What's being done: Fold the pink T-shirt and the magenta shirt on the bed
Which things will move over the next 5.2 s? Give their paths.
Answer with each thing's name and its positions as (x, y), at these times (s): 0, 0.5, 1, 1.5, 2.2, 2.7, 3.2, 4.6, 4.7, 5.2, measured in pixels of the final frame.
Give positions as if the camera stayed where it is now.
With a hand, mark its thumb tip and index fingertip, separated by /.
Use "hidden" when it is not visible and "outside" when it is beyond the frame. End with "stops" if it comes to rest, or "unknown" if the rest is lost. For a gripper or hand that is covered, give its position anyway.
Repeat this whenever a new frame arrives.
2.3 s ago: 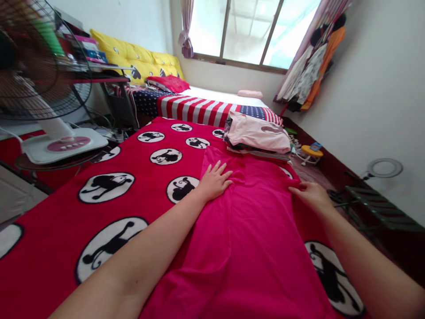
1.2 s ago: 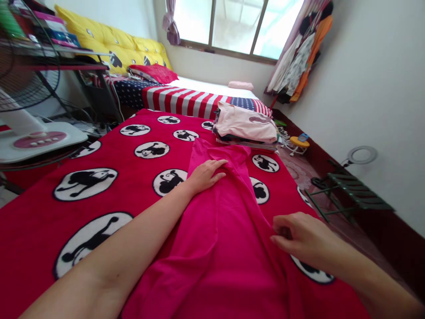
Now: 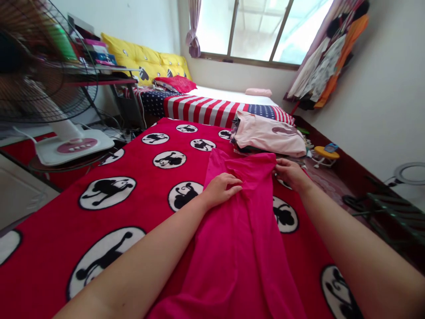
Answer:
magenta shirt: (238, 237) (238, 237) (239, 238) (237, 253) (233, 260) (236, 269) (242, 283) (238, 223) stops
left hand: (241, 188)/(244, 185) (234, 185)/(238, 185) (232, 186)/(237, 186) (232, 183)/(234, 179) (213, 207)/(207, 197) (199, 227)/(208, 220) (194, 291)/outside (212, 175)/(209, 181) (209, 172)/(208, 172) (210, 181)/(207, 176)
right hand: (271, 168)/(272, 167) (271, 165)/(270, 163) (251, 158)/(248, 158) (257, 197)/(248, 187) (235, 292)/(221, 280) outside outside (234, 182)/(232, 176) (226, 178)/(224, 170) (220, 178)/(223, 169)

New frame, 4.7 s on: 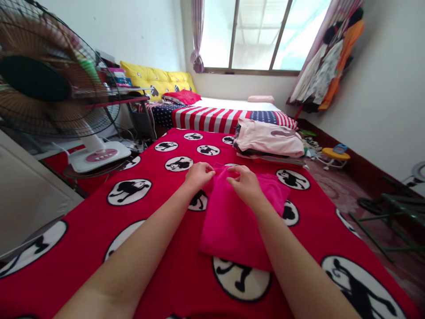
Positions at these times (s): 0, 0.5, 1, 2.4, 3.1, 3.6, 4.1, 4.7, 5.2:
left hand: (214, 173)/(213, 173) (215, 181)/(212, 177) (208, 174)/(212, 171) (236, 175)/(233, 167) (250, 187)/(254, 184) (217, 178)/(214, 164) (239, 180)/(244, 172) (249, 155)/(243, 156) (244, 155)/(235, 152)
right hand: (229, 177)/(226, 170) (224, 177)/(226, 170) (229, 177)/(233, 175) (239, 161)/(242, 163) (249, 166)/(249, 168) (288, 166)/(290, 166) (277, 182)/(277, 179) (258, 173)/(264, 177) (273, 181)/(275, 186)

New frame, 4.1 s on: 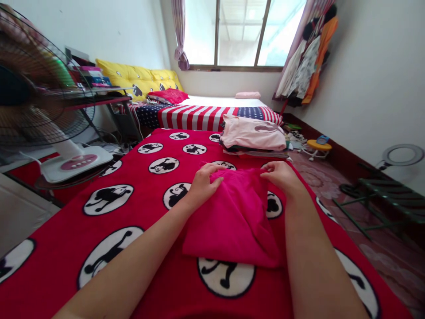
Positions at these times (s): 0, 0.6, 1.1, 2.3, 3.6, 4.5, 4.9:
magenta shirt: (231, 215) (227, 207) (229, 207) stops
left hand: (223, 177)/(228, 169) (230, 152)/(226, 153) (225, 152)/(218, 149) (237, 163)/(234, 162) (234, 154)/(234, 151) (208, 170)/(204, 171) (207, 166)/(204, 161)
right hand: (262, 176)/(261, 174) (239, 169)/(246, 173) (255, 175)/(258, 181) (255, 153)/(252, 153) (241, 185)/(239, 182) (250, 175)/(248, 165) (256, 171)/(258, 165)

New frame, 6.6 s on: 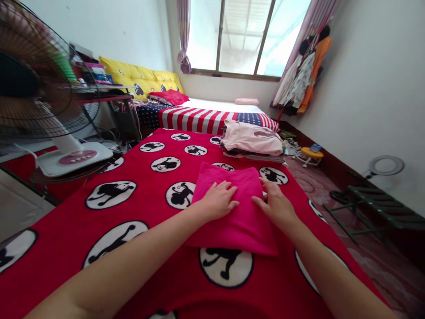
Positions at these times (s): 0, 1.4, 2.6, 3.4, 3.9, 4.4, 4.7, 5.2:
left hand: (238, 202)/(238, 189) (221, 181)/(221, 172) (233, 191)/(232, 178) (233, 195)/(226, 179) (214, 174)/(212, 166) (212, 175)/(210, 171) (206, 171)/(207, 163) (226, 185)/(220, 172)
right hand: (255, 194)/(259, 180) (236, 186)/(240, 178) (264, 246)/(259, 242) (232, 198)/(230, 183) (246, 178)/(245, 172) (255, 179)/(253, 173) (254, 176)/(251, 168) (240, 183)/(242, 172)

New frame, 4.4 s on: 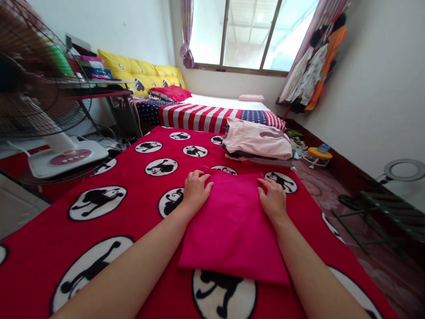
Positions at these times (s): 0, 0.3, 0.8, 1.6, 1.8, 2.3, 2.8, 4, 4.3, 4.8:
magenta shirt: (234, 223) (233, 222) (234, 224) (226, 218) (228, 217) (226, 174) (252, 194) (248, 207) stops
left hand: (212, 181)/(210, 176) (205, 176)/(206, 167) (227, 194)/(221, 178) (202, 176)/(204, 170) (201, 176)/(204, 170) (181, 161)/(190, 162) (169, 161)/(182, 162) (216, 240)/(217, 236) (207, 236)/(208, 236) (206, 251)/(207, 243)
right hand: (260, 187)/(258, 180) (260, 184)/(255, 174) (242, 190)/(245, 177) (231, 249)/(223, 224) (232, 263)/(216, 242) (237, 156)/(233, 152) (293, 182)/(295, 186) (257, 235)/(255, 236) (263, 236)/(263, 243) (271, 236)/(267, 231)

